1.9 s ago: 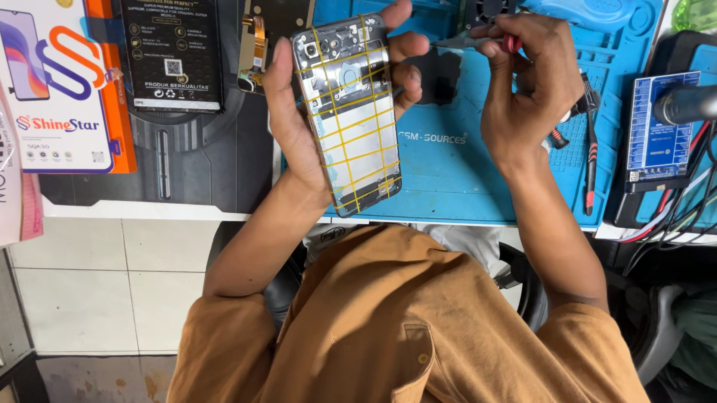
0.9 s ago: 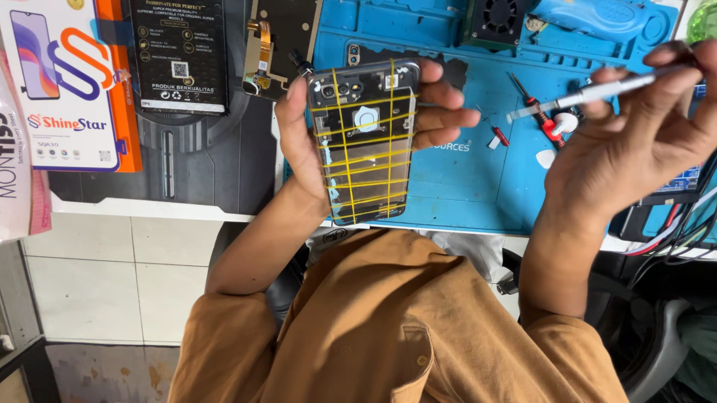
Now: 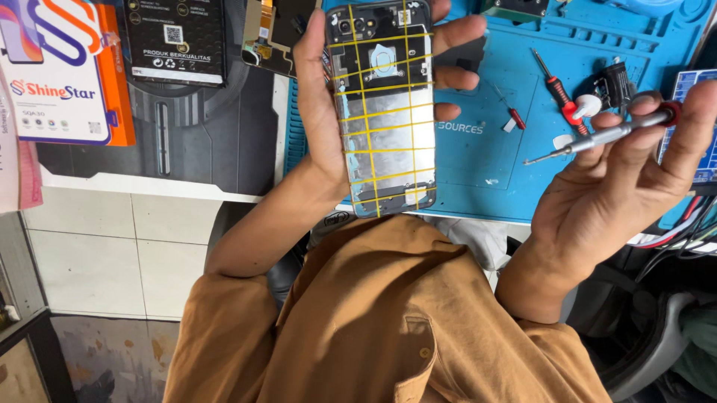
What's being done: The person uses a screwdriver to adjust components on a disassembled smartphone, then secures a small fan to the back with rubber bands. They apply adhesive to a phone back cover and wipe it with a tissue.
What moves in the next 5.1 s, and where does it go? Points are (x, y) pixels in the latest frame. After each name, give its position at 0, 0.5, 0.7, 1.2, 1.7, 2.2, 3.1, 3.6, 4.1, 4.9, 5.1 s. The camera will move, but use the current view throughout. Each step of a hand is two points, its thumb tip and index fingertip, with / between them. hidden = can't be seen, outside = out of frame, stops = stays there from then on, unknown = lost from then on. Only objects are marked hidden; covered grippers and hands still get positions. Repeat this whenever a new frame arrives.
smartphone wrapped in yellow rubber bands: (384, 109) (380, 108) (380, 110) (378, 117) (380, 118) (381, 116) (468, 141) (472, 167) (452, 165) (486, 177) (485, 176)
silver screwdriver with red cap: (603, 137) (550, 158) (540, 156) (530, 159) (519, 155) (524, 158) (625, 120) (637, 135) (600, 134) (574, 147) (586, 167)
left hand: (305, 13)/(442, 16) (287, 23)/(423, 17) (284, 23)/(424, 15) (283, 30)/(424, 18) (286, 30)/(422, 26) (286, 30)/(423, 28) (478, 148)/(457, 71) (462, 224)/(450, 117) (417, 198)/(415, 121) (500, 162)/(511, 145) (496, 165)/(502, 147)
right hand: (653, 133)/(697, 100) (566, 154)/(638, 121) (561, 152)/(618, 122) (551, 152)/(605, 132) (538, 148)/(587, 127) (543, 156)/(597, 139) (659, 128)/(712, 121) (673, 138)/(714, 132) (629, 133)/(671, 121) (596, 148)/(638, 141) (607, 168)/(666, 166)

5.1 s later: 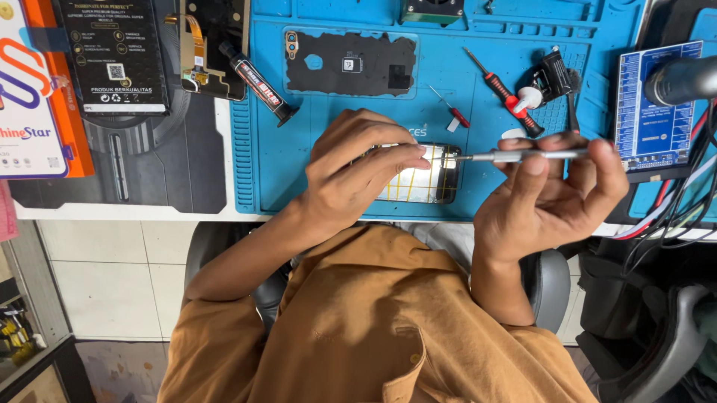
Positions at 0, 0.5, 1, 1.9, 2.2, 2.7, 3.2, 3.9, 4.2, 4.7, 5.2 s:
smartphone wrapped in yellow rubber bands: (410, 175) (411, 175) (426, 174) (415, 174) (414, 175) (411, 174) (399, 173) (405, 171) (419, 178) (450, 184) (424, 118)
silver screwdriver with red cap: (521, 157) (516, 174) (478, 188) (483, 148) (468, 157) (473, 150) (483, 146) (530, 148) (547, 126) (533, 127) (519, 128)
left hand: (423, 163)/(418, 146) (426, 171)/(419, 153) (414, 166)/(417, 157) (416, 158)/(419, 137) (414, 161)/(414, 140) (404, 209)/(417, 139) (354, 203)/(364, 113) (360, 203)/(372, 137) (385, 225)/(410, 136) (452, 229)/(455, 112) (418, 94)/(385, 27)
right hand: (538, 155)/(597, 148) (512, 179)/(580, 179) (484, 171)/(533, 174) (474, 147)/(518, 116) (465, 156)/(490, 142) (453, 157)/(479, 137) (466, 151)/(502, 126) (569, 151)/(599, 123) (556, 102)/(583, 75) (495, 121)/(494, 96) (479, 156)/(404, 121)

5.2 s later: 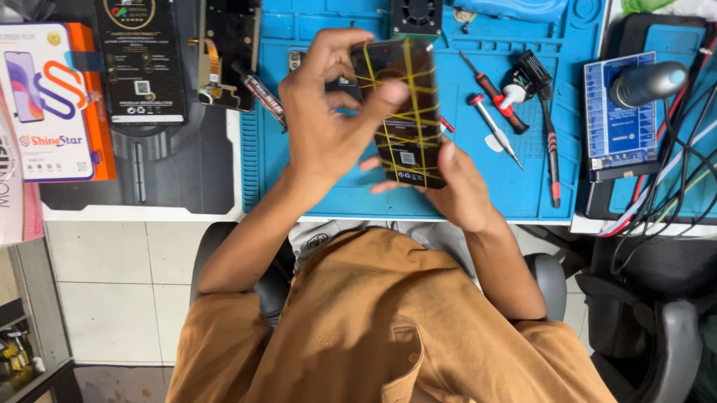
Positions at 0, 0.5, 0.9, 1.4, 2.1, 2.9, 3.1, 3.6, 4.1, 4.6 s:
smartphone wrapped in yellow rubber bands: (401, 112) (288, 84) (253, 80) (252, 75) (213, 73) (202, 80) (199, 78) (243, 81) (360, 101) (365, 94)
small black fan with green battery: (416, 17) (416, 17) (416, 17) (416, 17) (416, 17) (416, 17) (416, 17) (416, 17) (420, 12) (535, 31)
left hand: (392, 87)/(362, 33) (217, 73)/(326, 45) (175, 49)/(291, 41) (169, 52)/(290, 24) (118, 44)/(218, 21) (107, 59)/(201, 34) (100, 63)/(200, 43) (170, 61)/(259, 44) (307, 69)/(385, 60) (310, 60)/(391, 57)
right hand: (452, 143)/(387, 121) (374, 92)/(328, 90) outside/(369, 28) (373, 13)/(348, 32) (409, 177)/(427, 138) (417, 198)/(443, 174) (428, 184)/(456, 164) (504, 83)/(556, 67) (413, 45)/outside (483, 67)/outside

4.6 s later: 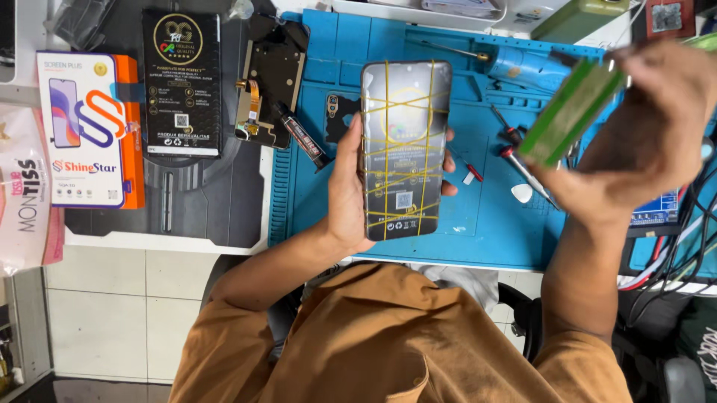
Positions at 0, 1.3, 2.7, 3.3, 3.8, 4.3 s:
smartphone wrapped in yellow rubber bands: (403, 150) (407, 148) (422, 153) (419, 156) (410, 159) (404, 161)
small black fan with green battery: (576, 114) (458, 190) (533, 168) (503, 168) (493, 201) (459, 205)
left hand: (353, 114)/(432, 118) (360, 113)/(433, 120) (383, 119)/(456, 119) (381, 115)/(458, 128) (377, 119)/(445, 128) (379, 131)/(435, 137)
right hand: (523, 139)/(628, 64) (452, 198)/(492, 183) (491, 213)/(571, 108) (460, 198)/(551, 114) (428, 218)/(530, 135) (417, 215)/(489, 150)

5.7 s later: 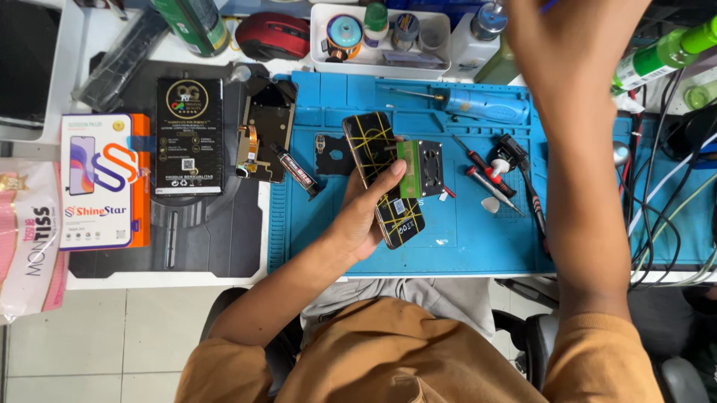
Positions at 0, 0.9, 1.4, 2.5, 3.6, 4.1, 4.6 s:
smartphone wrapped in yellow rubber bands: (383, 179) (370, 171) (375, 172) (386, 176) (399, 179) (404, 183) (407, 179)
small black fan with green battery: (419, 168) (425, 183) (433, 183) (444, 207) (434, 237) (471, 169) (458, 213)
left hand: (400, 168)/(403, 146) (401, 206)/(395, 133) (409, 209)/(399, 140) (355, 145)/(415, 143) (392, 156)/(418, 149) (404, 165)/(420, 149) (405, 167)/(409, 141)

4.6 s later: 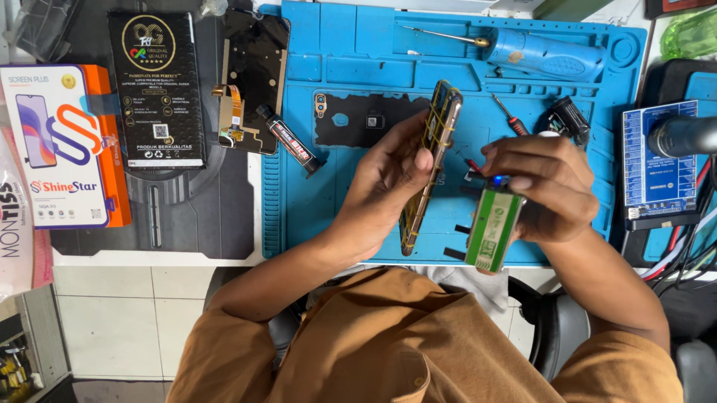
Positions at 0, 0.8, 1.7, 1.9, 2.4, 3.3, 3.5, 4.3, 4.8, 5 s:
smartphone wrapped in yellow rubber bands: (430, 168) (437, 166) (435, 164) (433, 164) (432, 166) (439, 169) (440, 173) (444, 175) (440, 157) (443, 158)
small black fan with green battery: (492, 227) (519, 222) (546, 188) (515, 210) (532, 193) (605, 137) (574, 181) (532, 258) (574, 152) (522, 214)
left hand: (431, 159)/(438, 113) (439, 167)/(437, 107) (439, 171)/(437, 108) (438, 172)/(436, 109) (435, 169)/(438, 111) (387, 129)/(465, 143) (392, 129)/(466, 144) (445, 196)/(454, 156) (379, 135)/(464, 145) (395, 149)/(460, 140)
right hand: (482, 231)/(521, 177) (514, 176)/(553, 162) (499, 222)/(585, 143) (500, 183)/(545, 151) (495, 201)/(568, 139) (545, 188)/(653, 81) (545, 235)/(618, 110) (501, 230)/(558, 188) (516, 226)/(613, 114) (502, 251)/(581, 146)

